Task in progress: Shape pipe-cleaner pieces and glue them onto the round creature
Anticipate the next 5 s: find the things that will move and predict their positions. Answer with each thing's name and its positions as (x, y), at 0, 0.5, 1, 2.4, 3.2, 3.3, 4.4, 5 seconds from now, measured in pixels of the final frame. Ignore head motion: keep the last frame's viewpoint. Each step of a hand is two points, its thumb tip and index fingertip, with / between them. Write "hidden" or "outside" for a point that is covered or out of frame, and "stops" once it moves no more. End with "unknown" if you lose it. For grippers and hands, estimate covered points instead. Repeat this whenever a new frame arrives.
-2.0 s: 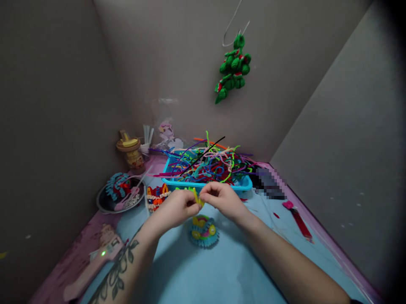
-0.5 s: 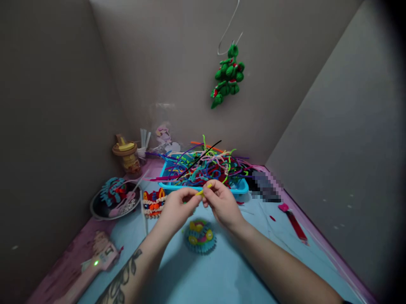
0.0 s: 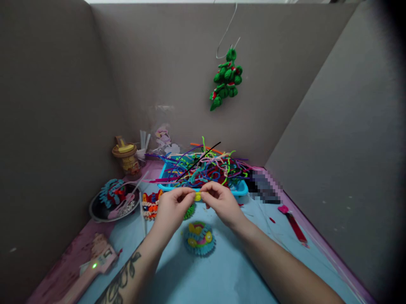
left hand: (195, 194)/(196, 196) (194, 193)/(195, 194) (201, 202)/(200, 208) (199, 201)/(196, 209) (203, 196)/(203, 194) (199, 193)/(197, 191) (191, 197)/(196, 196) (188, 196)/(189, 203)
right hand: (200, 193)/(201, 194) (198, 198)/(202, 200) (206, 199)/(206, 204) (201, 206)/(206, 203) (204, 189)/(208, 193) (202, 191)/(207, 195) (195, 207)/(204, 209) (192, 207)/(198, 212)

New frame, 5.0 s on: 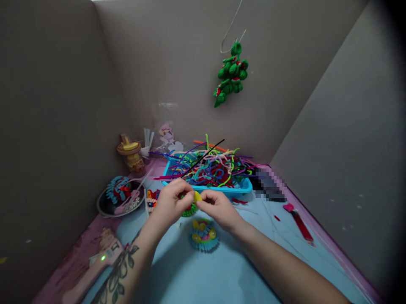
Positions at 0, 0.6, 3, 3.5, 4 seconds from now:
yellow pipe-cleaner piece: (197, 198) (207, 226) (132, 222) (173, 273) (173, 275)
left hand: (192, 193)/(194, 199) (209, 219)/(209, 222) (135, 218)/(137, 211) (174, 276)/(175, 279) (176, 282)/(178, 283)
right hand: (196, 204)/(203, 208) (204, 232)/(214, 240) unknown

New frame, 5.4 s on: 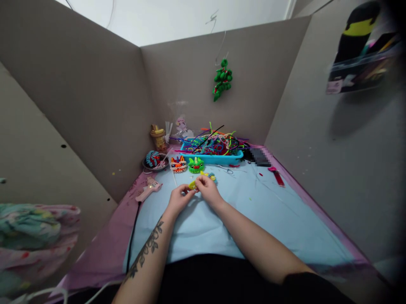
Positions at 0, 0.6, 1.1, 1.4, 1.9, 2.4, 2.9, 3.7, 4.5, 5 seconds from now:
yellow pipe-cleaner piece: (192, 186) (192, 184) (193, 185) (194, 188) (191, 195) stops
left hand: (194, 192)/(194, 190) (192, 189)/(193, 191) (189, 186)/(190, 189) (191, 190)/(191, 192) (191, 196)/(191, 198) stops
right hand: (196, 180)/(197, 184) (195, 180)/(197, 183) (195, 181)/(197, 184) (195, 184)/(196, 186) (193, 193)/(192, 195) (194, 192)/(192, 195) (196, 195)/(195, 198) (196, 195)/(195, 199) (197, 196)/(196, 199) (194, 194)/(193, 196)

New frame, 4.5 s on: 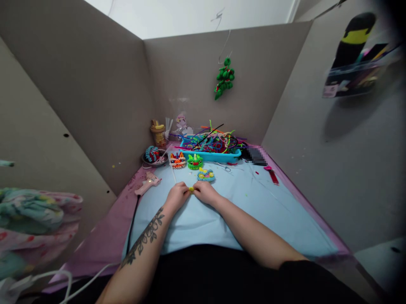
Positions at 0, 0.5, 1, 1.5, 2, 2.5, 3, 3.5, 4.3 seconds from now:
yellow pipe-cleaner piece: (191, 189) (190, 192) (191, 191) (192, 190) (190, 183) (189, 182) (188, 182) (191, 178) (195, 184)
left hand: (190, 192)/(191, 195) (189, 191)/(191, 195) (190, 191)/(191, 194) (191, 192)/(193, 191) (191, 188)/(191, 188) (190, 186)/(188, 190) (187, 183)/(188, 183) (188, 180)/(186, 178) (194, 185)/(195, 186)
right hand: (195, 191)/(194, 194) (192, 189)/(191, 191) (192, 189)/(190, 191) (194, 187)/(195, 189) (193, 177)/(195, 182) (192, 178)/(195, 182) (192, 179)/(195, 182) (194, 174)/(196, 180) (195, 180)/(198, 182)

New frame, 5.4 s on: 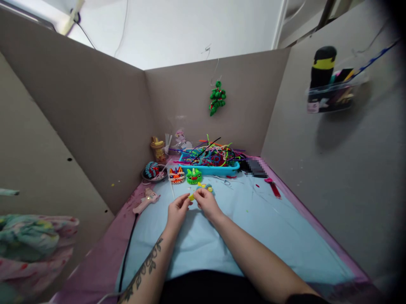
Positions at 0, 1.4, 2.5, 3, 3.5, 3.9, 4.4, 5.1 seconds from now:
right hand: (193, 193)/(197, 197) (194, 193)/(197, 197) (192, 194)/(196, 197) (193, 195)/(196, 197) (193, 196)/(196, 198) (193, 196)/(196, 198) (194, 193)/(192, 193) (192, 198)/(189, 196)

